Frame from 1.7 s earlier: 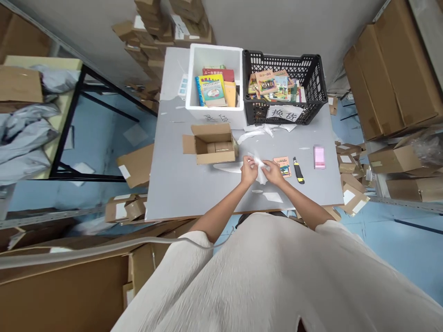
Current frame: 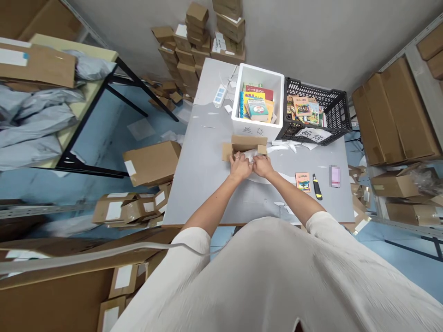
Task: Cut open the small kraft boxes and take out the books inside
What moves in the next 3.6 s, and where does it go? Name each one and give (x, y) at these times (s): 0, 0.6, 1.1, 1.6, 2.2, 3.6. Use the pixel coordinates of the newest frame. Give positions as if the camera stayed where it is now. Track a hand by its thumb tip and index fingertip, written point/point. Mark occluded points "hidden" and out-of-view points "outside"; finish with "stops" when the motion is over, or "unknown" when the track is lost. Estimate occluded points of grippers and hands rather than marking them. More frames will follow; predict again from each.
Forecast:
small orange picture book: (302, 182) (302, 182) (302, 182) (302, 181) (301, 180) (293, 185)
left hand: (251, 164)/(253, 162) (239, 166)/(240, 157) (242, 172)/(244, 163) (281, 183)/(287, 176) (293, 195)/(296, 189) unknown
right hand: (253, 163)/(251, 162) (270, 162)/(266, 158) (273, 167)/(271, 161) unknown

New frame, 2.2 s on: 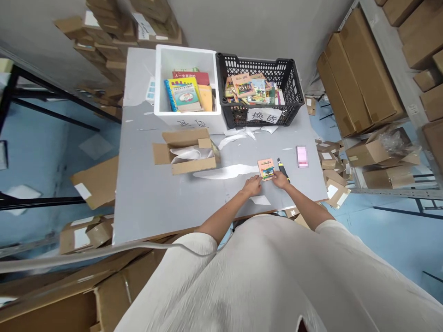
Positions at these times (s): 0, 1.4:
small orange picture book: (267, 169) (260, 175)

